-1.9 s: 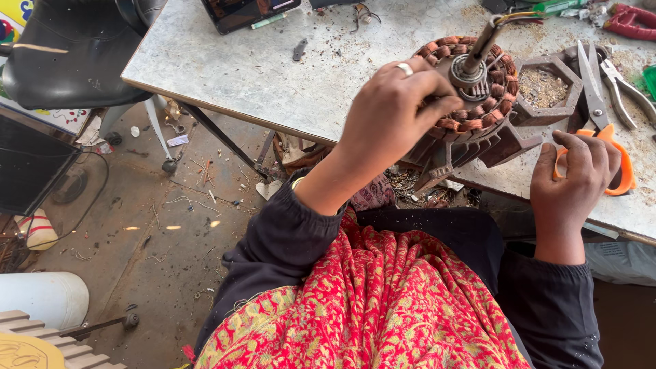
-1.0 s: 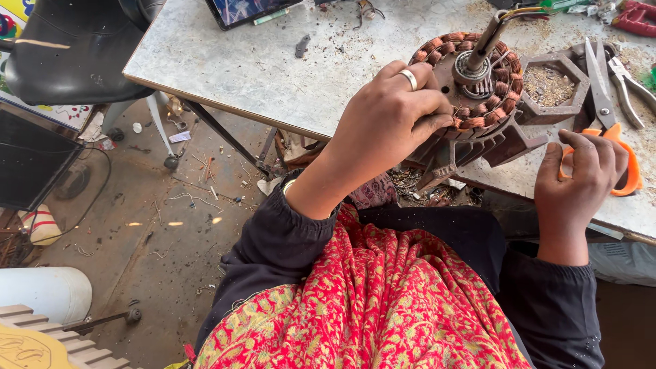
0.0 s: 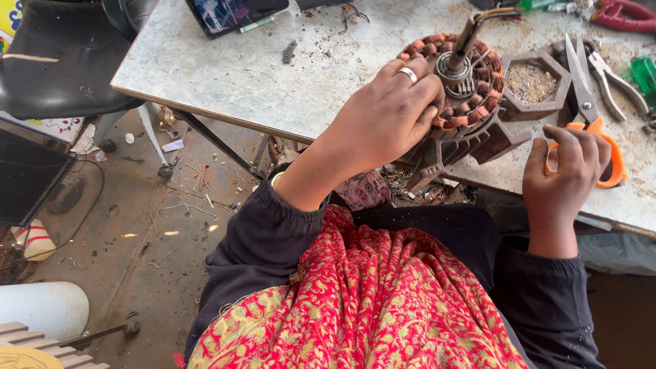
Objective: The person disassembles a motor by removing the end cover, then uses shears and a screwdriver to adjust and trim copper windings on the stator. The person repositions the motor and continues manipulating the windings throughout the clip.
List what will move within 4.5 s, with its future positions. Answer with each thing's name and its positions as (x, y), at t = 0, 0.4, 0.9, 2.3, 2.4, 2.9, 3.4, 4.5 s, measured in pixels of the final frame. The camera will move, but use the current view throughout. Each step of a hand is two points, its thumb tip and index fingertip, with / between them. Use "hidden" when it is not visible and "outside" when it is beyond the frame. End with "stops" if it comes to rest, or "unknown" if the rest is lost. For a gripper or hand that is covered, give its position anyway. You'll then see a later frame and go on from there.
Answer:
left hand: (436, 109)/(431, 97) (432, 133)/(440, 118) (415, 127)/(430, 118) (424, 141)/(434, 112) (419, 135)/(433, 115) (424, 125)/(429, 117) (414, 110)/(417, 98) (403, 144)/(402, 52)

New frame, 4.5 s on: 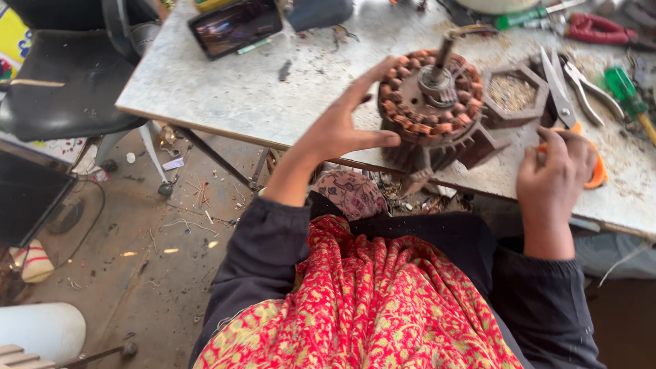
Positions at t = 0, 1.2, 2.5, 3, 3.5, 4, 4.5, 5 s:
orange-handled shears: (566, 114) (590, 165) (503, 245) (497, 229) (522, 219) (555, 135) (553, 119) (563, 123)
left hand: (395, 146)/(390, 62) (446, 149)/(398, 76) (430, 159)/(391, 85) (430, 162)/(387, 88) (416, 133)/(399, 91) (442, 132)/(440, 125) (452, 115)/(441, 104) (438, 130)/(438, 119)
right hand: (535, 156)/(541, 143) (600, 215)/(583, 201) (583, 301)/(528, 305) (528, 287)/(500, 273) (505, 277)/(531, 255) (549, 178)/(582, 167) (533, 157)/(550, 140) (530, 138)/(526, 133)

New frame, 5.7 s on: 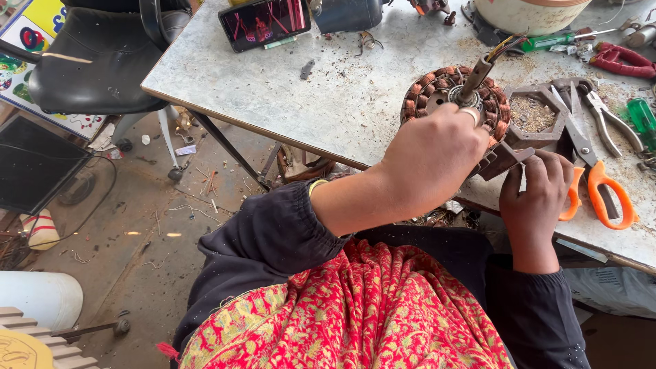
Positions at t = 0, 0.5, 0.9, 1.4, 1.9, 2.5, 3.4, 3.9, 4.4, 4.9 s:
orange-handled shears: (584, 151) (584, 151) (584, 151) (584, 151) (584, 151) (584, 151) (584, 151) (587, 166) (605, 196) (593, 232)
left hand: (460, 152)/(464, 148) (466, 133)/(467, 125) (461, 153)/(458, 116) (471, 133)/(466, 127) (471, 142)/(470, 133) (492, 146)/(482, 133) (478, 173)/(489, 150) (473, 214)/(492, 180) (451, 219)/(478, 200) (449, 220)/(470, 206)
right hand: (520, 170)/(521, 167) (519, 169)/(521, 166) (520, 166)/(520, 164) (529, 156)/(537, 152) (492, 150)/(496, 143) (504, 161)/(512, 163) (573, 215)/(599, 201) (566, 210)/(606, 211) (596, 236)/(613, 238) (614, 303)/(587, 282)

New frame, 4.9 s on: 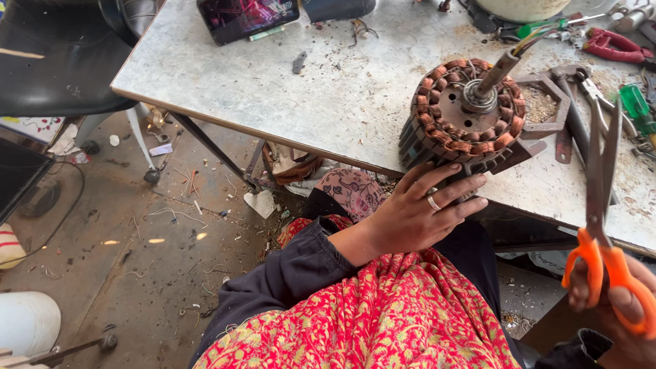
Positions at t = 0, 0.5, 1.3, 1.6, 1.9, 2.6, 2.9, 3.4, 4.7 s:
orange-handled shears: (596, 220) (559, 250) (544, 261) (540, 258) (545, 264) (563, 248) (557, 247) (506, 243) (519, 232)
left hand: (460, 219)/(484, 205) (458, 227)/(474, 214) (456, 236)/(464, 224) (457, 236)/(464, 225) (455, 233)/(459, 224) (453, 233)/(462, 222) (454, 236)/(461, 226) (454, 238)/(459, 229) (458, 185)/(467, 160)
right hand: (619, 288)/(588, 268) (610, 307)/(568, 294) (604, 316)/(565, 304) (599, 315)/(562, 299) (610, 331)/(573, 313) (634, 317)/(619, 303) (606, 327)/(598, 304) (505, 311)/(519, 286) (507, 290)/(511, 270)

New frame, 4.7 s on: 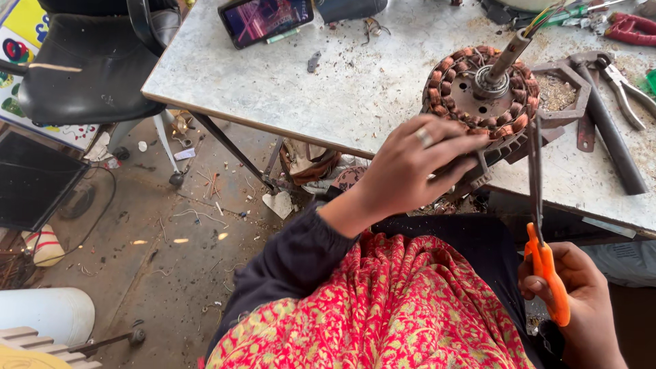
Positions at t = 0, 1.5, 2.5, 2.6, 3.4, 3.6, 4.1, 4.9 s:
orange-handled shears: (537, 215) (549, 215) (544, 217) (545, 218) (546, 216) (546, 217) (551, 218) (545, 219)
left hand: (471, 168)/(479, 141) (506, 122)/(498, 112) (510, 112)/(519, 106) (507, 112)/(516, 103) (501, 117)/(502, 119) (503, 112)/(506, 115) (509, 113)/(512, 103) (515, 128)/(502, 119)
right hand: (526, 277)/(531, 258) (539, 278)/(541, 258) (537, 279)/(538, 259) (539, 279)/(539, 258) (538, 277)/(539, 258) (539, 277)/(540, 258) (545, 280)/(545, 258) (536, 280)/(539, 263)

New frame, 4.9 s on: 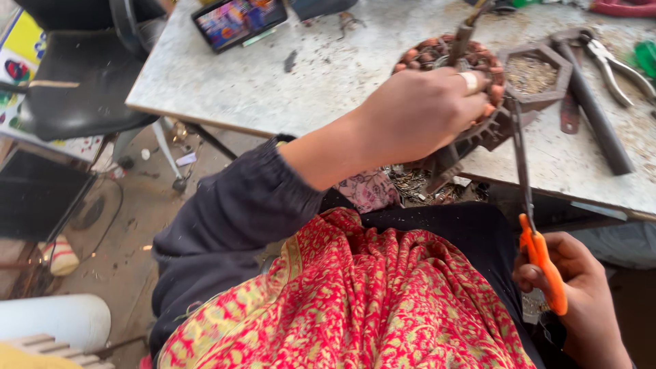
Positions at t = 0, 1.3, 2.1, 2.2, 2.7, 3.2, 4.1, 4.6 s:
motor with copper-wound stator and shaft: (449, 89) (445, 96) (445, 95) (449, 95) (449, 103) (463, 107) (446, 101) (443, 98)
orange-handled shears: (528, 204) (505, 216) (498, 233) (503, 235) (517, 225) (544, 240) (547, 231) (525, 236)
left hand: (477, 116)/(464, 108) (427, 112)/(424, 109) (420, 122)/(424, 99) (410, 135)/(422, 102) (437, 145)/(436, 116) (453, 156)/(446, 109) (466, 155)/(433, 118) (463, 155)/(433, 114)
right hand: (522, 266)/(525, 248) (514, 277)/(508, 256) (565, 294)/(502, 268) (583, 290)/(505, 278) (629, 273)/(539, 295) (602, 267)/(525, 284) (605, 277)/(533, 279) (625, 308)/(552, 298)

